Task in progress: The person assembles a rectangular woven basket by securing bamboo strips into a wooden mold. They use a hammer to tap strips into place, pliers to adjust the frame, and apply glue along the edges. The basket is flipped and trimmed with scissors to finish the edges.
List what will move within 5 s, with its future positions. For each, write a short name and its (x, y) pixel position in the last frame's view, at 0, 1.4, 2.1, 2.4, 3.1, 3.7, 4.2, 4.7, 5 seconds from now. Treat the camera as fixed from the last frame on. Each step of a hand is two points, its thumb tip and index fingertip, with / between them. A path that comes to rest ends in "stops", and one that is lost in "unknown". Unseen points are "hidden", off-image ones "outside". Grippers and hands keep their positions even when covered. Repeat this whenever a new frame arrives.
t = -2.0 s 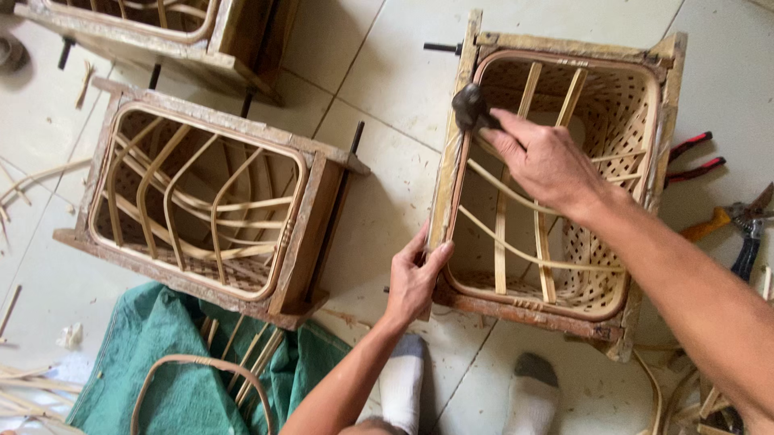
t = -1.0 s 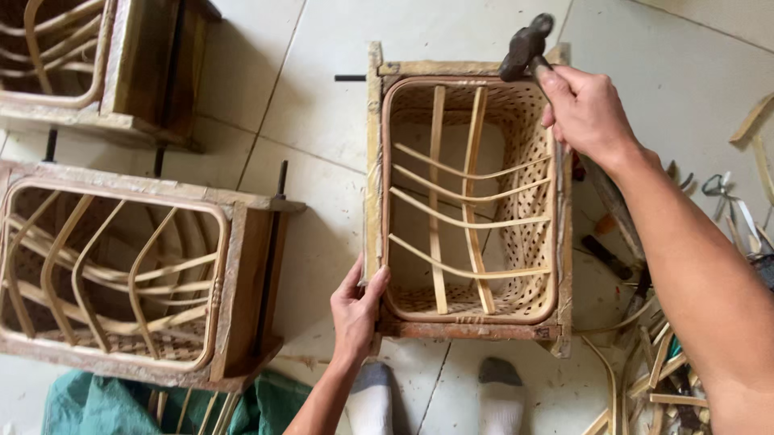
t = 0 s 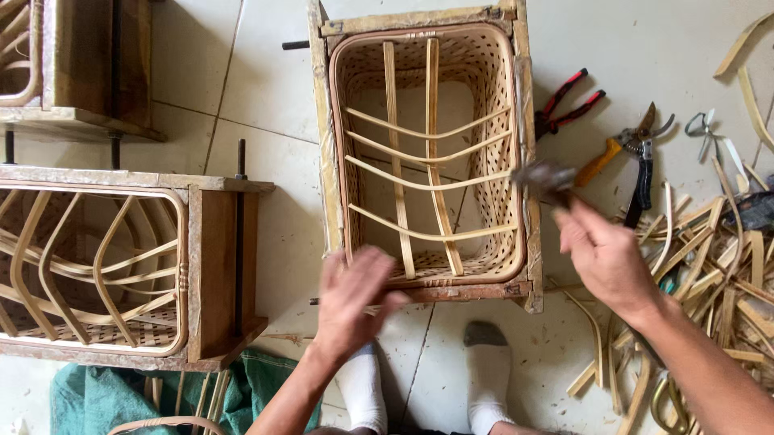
ball-peen hammer: (578, 224) (548, 323) (397, 288) (391, 243) (568, 109) (572, 283) (555, 302) (365, 202) (355, 98)
left hand: (404, 296)/(391, 261) (414, 309)/(404, 277) (304, 260)/(323, 240) (322, 281)/(307, 251) (409, 306)/(393, 271) (406, 304)/(418, 273) (345, 250)/(324, 226) (332, 254)/(320, 231) (356, 249)/(344, 230)
right hand: (564, 219)/(550, 212) (542, 339)/(540, 311) (404, 310)/(385, 268) (405, 261)/(385, 230) (552, 89)/(540, 86) (570, 292)/(567, 261) (554, 321)/(552, 288) (375, 217)/(364, 187) (357, 111)/(349, 95)

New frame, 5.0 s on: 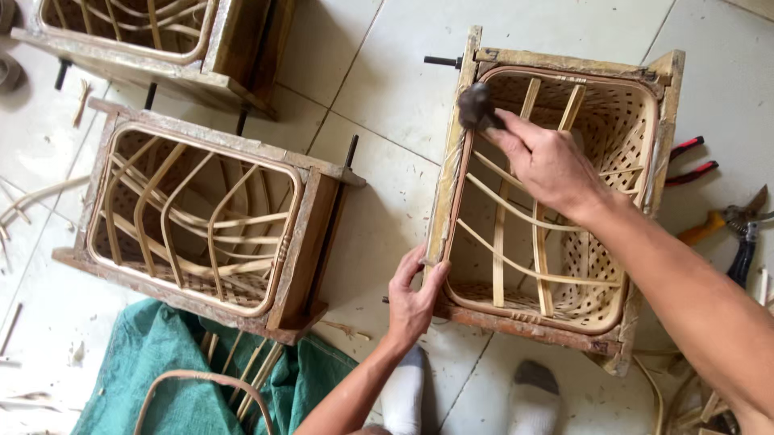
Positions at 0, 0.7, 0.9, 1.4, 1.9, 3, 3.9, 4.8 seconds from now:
ball-peen hammer: (498, 126) (697, 335) (668, 414) (619, 411) (612, 418) stops
red-and-black pliers: (687, 163) (687, 163) (687, 163) (687, 163) (687, 163) (653, 173) (566, 248) (478, 224)
left hand: (443, 267)/(431, 243) (456, 285)/(429, 253) (479, 336)/(469, 289) (481, 345)/(469, 312) (482, 348)/(472, 319) (473, 325)/(468, 316) (406, 241)/(404, 224) (443, 235)/(426, 205)
right hand: (500, 139)/(489, 121) (670, 339)/(659, 335) (653, 419)/(652, 415) (604, 410)/(616, 395) (666, 283)/(669, 262) (647, 168)/(659, 159) (584, 288)/(559, 250) (525, 249)/(529, 251)

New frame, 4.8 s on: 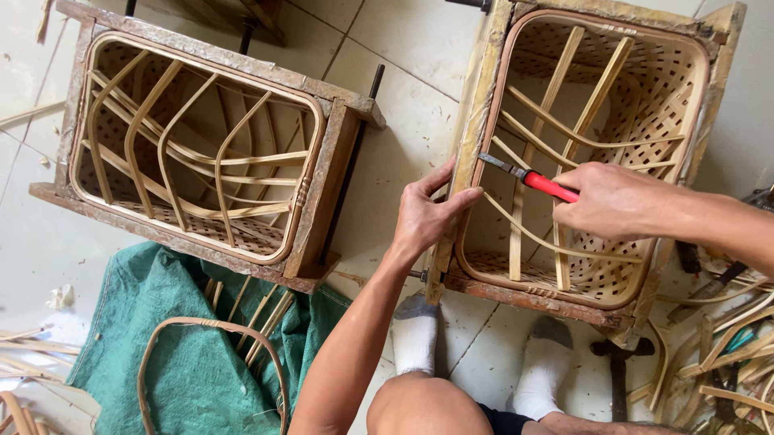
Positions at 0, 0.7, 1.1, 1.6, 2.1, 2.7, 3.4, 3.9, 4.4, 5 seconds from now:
red-and-black pliers: (535, 180) (530, 197) (567, 180) (557, 99) (580, 107) (545, 119) (633, 117) (624, 101) outside (755, 130)
left hand: (478, 192)/(458, 158) (467, 230)/(449, 190) (460, 207)/(447, 178) (492, 154)/(470, 104) (483, 168)/(460, 120) (483, 161)/(460, 128) (537, 55)/(562, 6) (545, 51)/(552, 16) (542, 58)/outside (535, 41)/(572, 20)
right hand: (567, 211)/(568, 213) (562, 226)/(561, 224) (597, 218)/(591, 208) (587, 136)/(593, 140) (609, 148)/(605, 152) (583, 154)/(589, 157) (618, 135)/(586, 136) (609, 130)/(588, 146) (773, 119)/(737, 140) (679, 106)/(690, 101)

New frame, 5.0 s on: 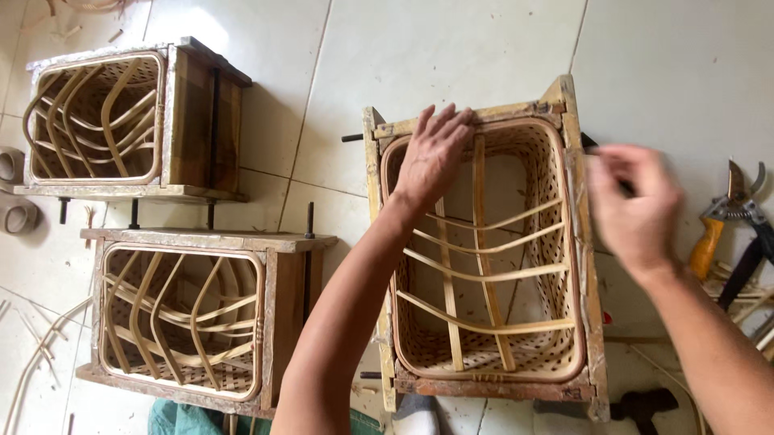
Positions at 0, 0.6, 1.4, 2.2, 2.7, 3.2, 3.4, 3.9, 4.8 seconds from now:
ball-peen hammer: (643, 413) (643, 413) (643, 413) (643, 413) (643, 413) (643, 413) (643, 413) (643, 413) outside
long flat bamboo strip: (481, 251) (522, 267) (541, 286) (540, 257) stops
long flat bamboo strip: (445, 254) (445, 254) (445, 254) (497, 251) (512, 242) (515, 246) (519, 246) (500, 255) (500, 255)
left hand: (447, 145)/(470, 123) (464, 150)/(493, 120) (457, 146)/(480, 124) (450, 149)/(470, 116) unknown
right hand: (581, 171)/(591, 164) (487, 166)/(479, 164) (491, 166)/(493, 159) (459, 147)/(451, 157) (473, 147)/(467, 154) (482, 147)/(475, 149) (477, 136)/(465, 140) (667, 160)/(657, 178) outside

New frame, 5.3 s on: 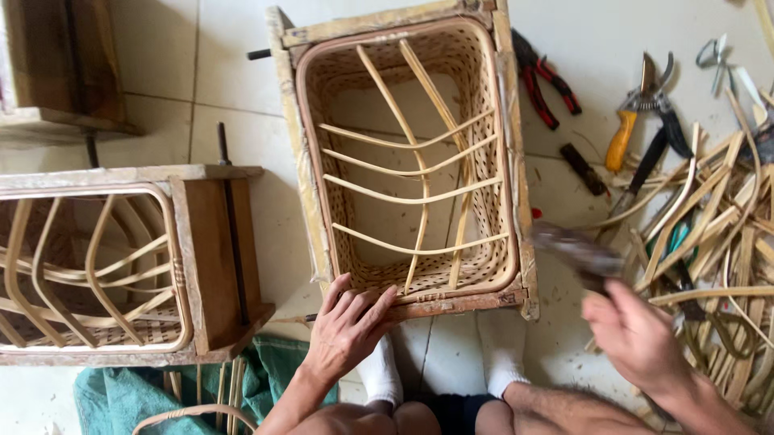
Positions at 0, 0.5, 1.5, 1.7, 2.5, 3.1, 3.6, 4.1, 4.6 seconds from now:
ball-peen hammer: (600, 284) (592, 337) (461, 70) (426, 41) (437, 36) (544, 28) (581, 149) (588, 267) (544, 128)
left hand: (388, 321)/(394, 286) (402, 327)/(393, 290) (407, 327)/(391, 297) (404, 327)/(391, 297) (363, 294)/(341, 262) (348, 282)/(338, 258) (348, 281)/(339, 258) (351, 281)/(341, 257) (342, 278)/(346, 257)
right hand: (598, 303)/(591, 294) (586, 345)/(584, 321) (515, 77)/(513, 105) (464, 49)/(463, 69) (485, 38)/(483, 66) (567, 18)/(557, 55) (575, 127)/(566, 141) (585, 276)/(574, 261) (554, 110)/(546, 132)

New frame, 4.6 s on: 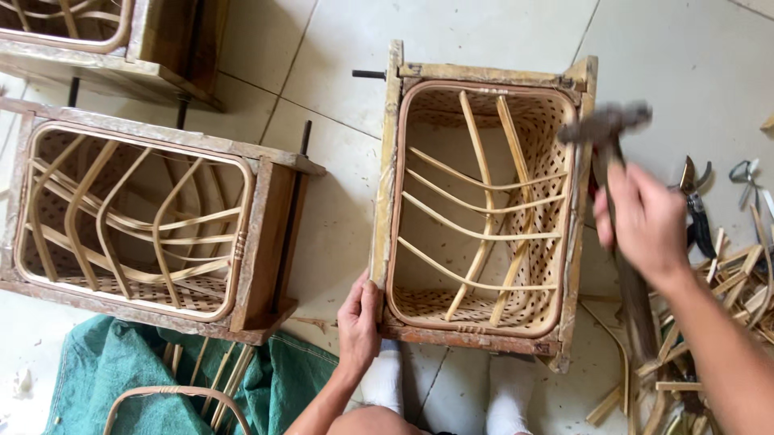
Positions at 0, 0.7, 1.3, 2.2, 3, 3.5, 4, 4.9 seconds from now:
ball-peen hammer: (619, 193) (455, 135) (618, 268) (578, 381) stops
red-and-black pliers: (595, 187) (595, 187) (595, 187) (595, 187) (659, 143) (380, 145) (361, 130) (390, 139)
left hand: (372, 286)/(376, 267) (398, 295)/(380, 266) (376, 259)/(358, 233) (349, 124)/(330, 78) (392, 123)/(365, 75) (398, 120)/(365, 73) (402, 116)/(376, 80) (407, 121)/(373, 76)
right hand: (613, 176)/(598, 193) (438, 120)/(436, 126) (600, 289)/(596, 269) (598, 362)/(605, 349) (651, 164)/(643, 174) (444, 174)/(441, 173) (442, 161)/(445, 170) (456, 160)/(454, 176)

